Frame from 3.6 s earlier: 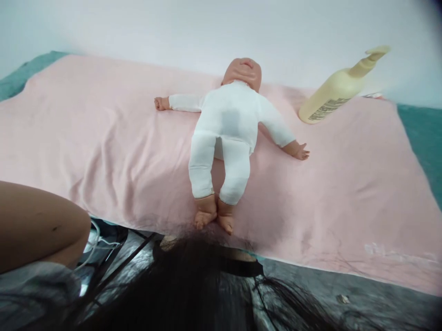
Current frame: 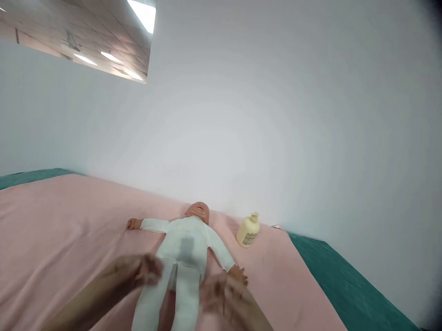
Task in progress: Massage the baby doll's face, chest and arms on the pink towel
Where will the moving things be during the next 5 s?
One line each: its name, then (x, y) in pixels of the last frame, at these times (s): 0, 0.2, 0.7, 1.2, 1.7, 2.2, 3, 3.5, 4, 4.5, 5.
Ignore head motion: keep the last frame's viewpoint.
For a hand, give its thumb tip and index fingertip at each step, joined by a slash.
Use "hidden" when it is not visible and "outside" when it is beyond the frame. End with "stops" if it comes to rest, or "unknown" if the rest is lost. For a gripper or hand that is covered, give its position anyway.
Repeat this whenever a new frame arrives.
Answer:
baby doll with white cloth body: (186, 252) (186, 252) (185, 257) (185, 264) stops
left hand: (149, 245)/(153, 250) (171, 207)/(175, 209) (195, 197)/(196, 207) (198, 201)/(197, 204) stops

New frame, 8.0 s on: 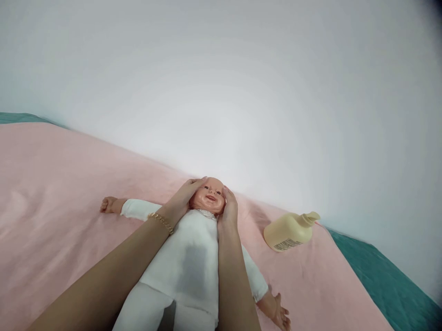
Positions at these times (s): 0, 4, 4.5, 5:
left hand: (209, 179)/(206, 182) (207, 191)/(204, 179) (214, 200)/(208, 182) (207, 193)/(203, 178)
right hand: (223, 188)/(222, 186) (225, 199)/(228, 194) (214, 201)/(227, 194) (223, 199)/(224, 191)

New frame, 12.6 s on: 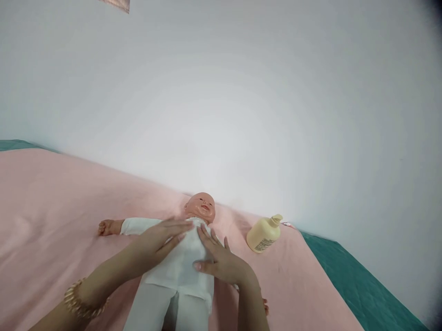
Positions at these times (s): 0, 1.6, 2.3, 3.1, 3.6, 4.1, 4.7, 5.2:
left hand: (182, 237)/(193, 229) (186, 290)/(204, 256) (161, 235)/(170, 222) (106, 232)/(116, 211) (99, 229)/(100, 228) (120, 207)/(117, 208) (177, 269)/(185, 272) (171, 260)/(177, 263)
right hand: (193, 267)/(199, 229) (205, 260)/(212, 231) (166, 298)/(171, 242) (238, 280)/(229, 246) (246, 278)/(249, 281) (265, 288)/(260, 278) (209, 283)/(191, 265) (218, 280)/(202, 256)

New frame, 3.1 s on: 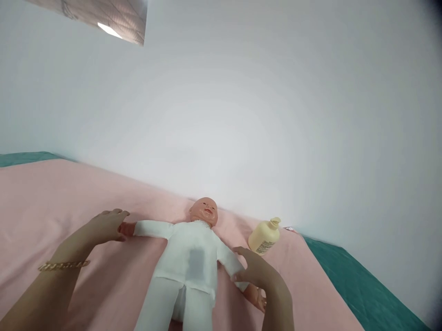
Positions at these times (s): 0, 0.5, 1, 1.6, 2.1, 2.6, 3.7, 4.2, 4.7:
left hand: (121, 234)/(129, 215) (115, 231)/(115, 230) (135, 210)/(132, 211) (184, 266)/(191, 269) (178, 257)/(184, 260) unknown
right hand: (239, 279)/(231, 248) (248, 278)/(250, 281) (263, 286)/(259, 277) (212, 278)/(197, 262) (220, 275)/(206, 254) (270, 300)/(264, 285) (217, 275)/(207, 262) (223, 266)/(215, 248) (268, 288)/(258, 270)

